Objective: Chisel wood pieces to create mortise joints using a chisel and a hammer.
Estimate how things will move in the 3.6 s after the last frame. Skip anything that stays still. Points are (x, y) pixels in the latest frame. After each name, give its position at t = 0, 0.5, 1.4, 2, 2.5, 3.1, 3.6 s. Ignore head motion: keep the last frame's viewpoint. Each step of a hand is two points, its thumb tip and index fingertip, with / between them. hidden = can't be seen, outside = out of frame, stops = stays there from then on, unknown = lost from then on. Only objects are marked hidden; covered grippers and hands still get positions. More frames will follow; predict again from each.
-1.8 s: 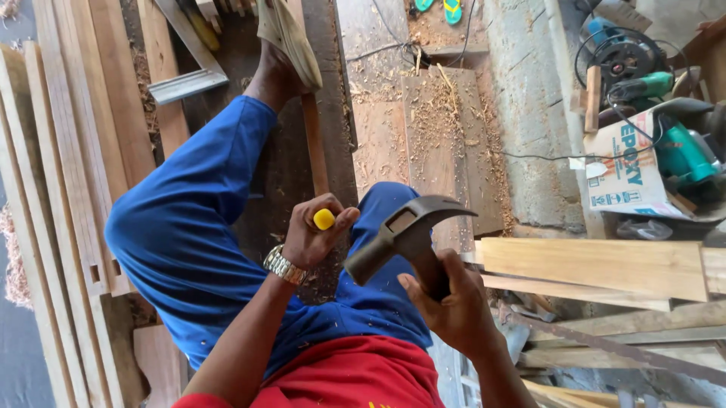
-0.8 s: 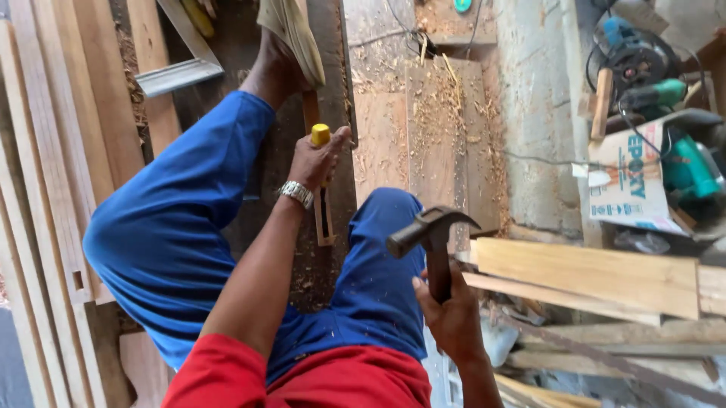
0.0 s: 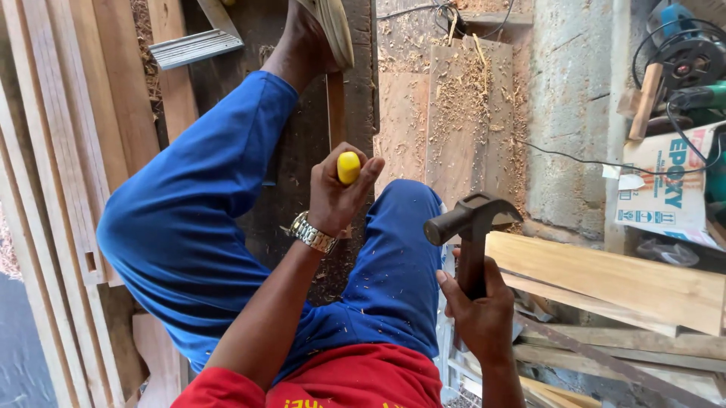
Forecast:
claw hammer with wooden handle: (472, 255) (450, 212) (576, 105) (420, 192) (447, 198) (471, 224) (480, 238)
yellow-handled chisel: (346, 172) (346, 184) (351, 176) (342, 140) (325, 143) (347, 176) (312, 153)
left hand: (378, 161)/(364, 167) (375, 167)/(360, 182) (376, 161)/(359, 178) (367, 126)/(356, 139) (312, 96)/(332, 125) (367, 170)/(361, 178) (301, 105)/(325, 135)
right hand: (441, 276)/(455, 256) (435, 250)/(467, 201) (454, 175)/(493, 118) (427, 234)/(442, 171) (433, 234)/(463, 177) (445, 258)/(480, 214) (450, 264)/(487, 225)

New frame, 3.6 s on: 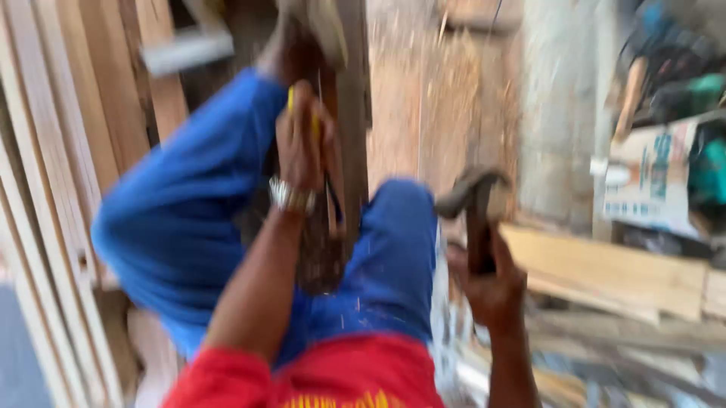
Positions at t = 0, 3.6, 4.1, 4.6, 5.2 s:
claw hammer with wooden handle: (478, 227) hidden hidden (435, 204) (428, 205)
yellow-handled chisel: (312, 142) (307, 199) stops
left hand: (300, 94)/(324, 125) (286, 70)/(291, 79) (306, 20)/(321, 44) (299, 128)/(254, 83) (287, 115)/(242, 77)

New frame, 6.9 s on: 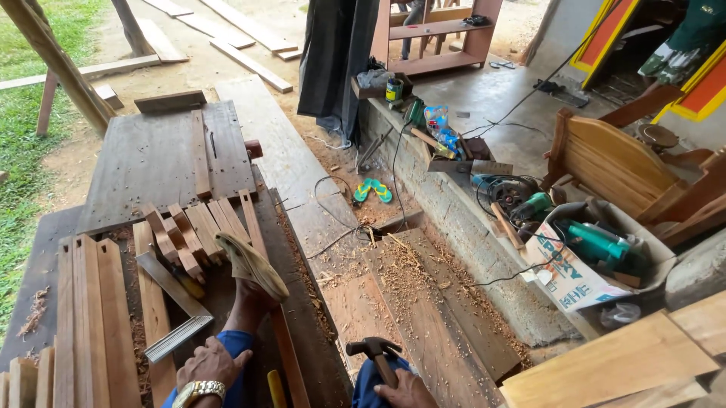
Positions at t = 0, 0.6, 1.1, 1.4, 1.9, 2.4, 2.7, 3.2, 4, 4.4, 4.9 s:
claw hammer with wooden handle: (387, 373) (391, 382) (392, 377) (393, 378) (392, 378) (391, 377) (391, 377) (390, 377) (400, 385) (407, 387) (414, 384)
left hand: (250, 351)/(211, 348) (253, 357)/(215, 352) (256, 355)/(220, 351) (256, 355)/(220, 350) (257, 355)/(219, 351) (256, 355)/(219, 350) (257, 355)/(221, 349) (256, 356)/(219, 350) outside outside outside/(360, 401)
right hand: (377, 389)/(395, 385) (381, 395)/(399, 400) (382, 393)/(403, 399) (382, 391)/(401, 397) (382, 390)/(401, 398) (381, 390)/(400, 397) (381, 391)/(399, 398) (380, 391)/(398, 398) (386, 397)/(405, 391) (390, 395)/(409, 399) (400, 396)/(416, 387)

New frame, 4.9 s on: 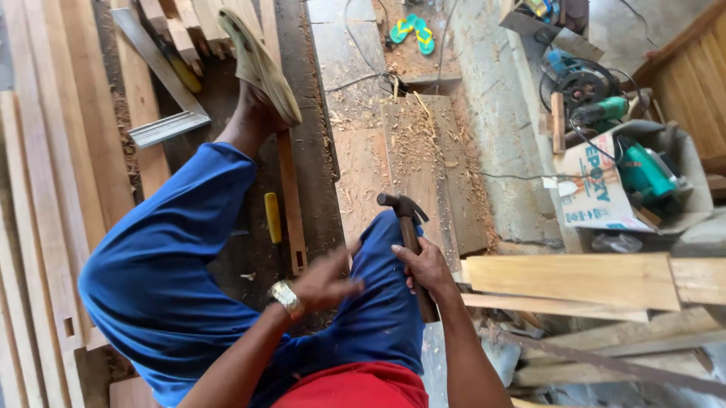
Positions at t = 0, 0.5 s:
claw hammer with wooden handle: (411, 240) (466, 268)
left hand: (361, 285)/(356, 242) (352, 248)/(345, 220)
right hand: (396, 247)/(411, 242) (446, 272)/(455, 279)

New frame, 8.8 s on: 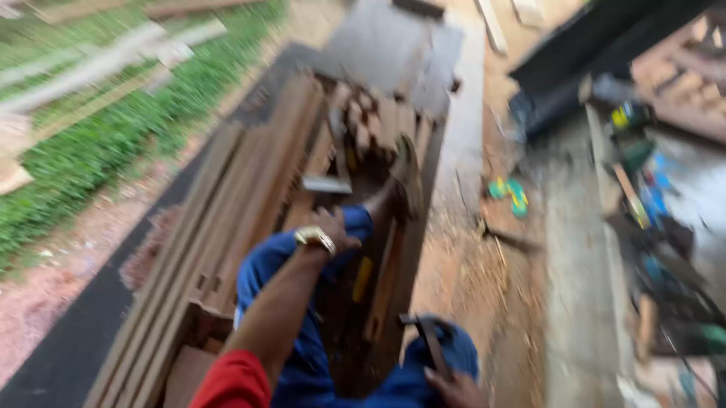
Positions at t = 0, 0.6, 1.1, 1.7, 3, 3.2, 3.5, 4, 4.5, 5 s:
claw hammer with wooden handle: hidden (432, 353) (445, 364) (495, 402) outside outside outside outside outside outside
left hand: (358, 240)/(335, 204) (354, 237)/(334, 200) (358, 287)/(366, 256) (325, 284)/(335, 275) (323, 305)/(323, 297) (319, 307)/(321, 296) (314, 311)/(318, 297) (319, 318)/(329, 301) (336, 324)/(338, 307) (354, 324)/(354, 308)

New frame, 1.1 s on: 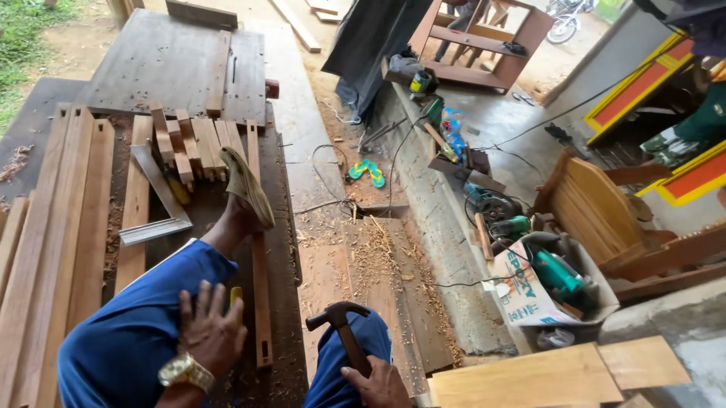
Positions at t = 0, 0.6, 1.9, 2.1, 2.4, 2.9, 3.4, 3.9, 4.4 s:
claw hammer with wooden handle: (353, 348) (397, 354) (439, 381) (439, 380) (447, 375) (446, 375) (443, 392) (422, 397) (399, 391)
left hand: (241, 326)/(236, 292) (171, 346)/(178, 330) (216, 364)/(214, 356) (214, 368)/(212, 357) (211, 376)/(210, 359) (221, 379)/(224, 356) (235, 375)/(232, 357) (255, 364)/(250, 348) (264, 354)/(254, 350)
right hand: (345, 369)/(359, 369) (383, 378)/(399, 388) (419, 403)/outside (421, 402)/outside (427, 398)/outside (426, 398)/outside outside outside outside

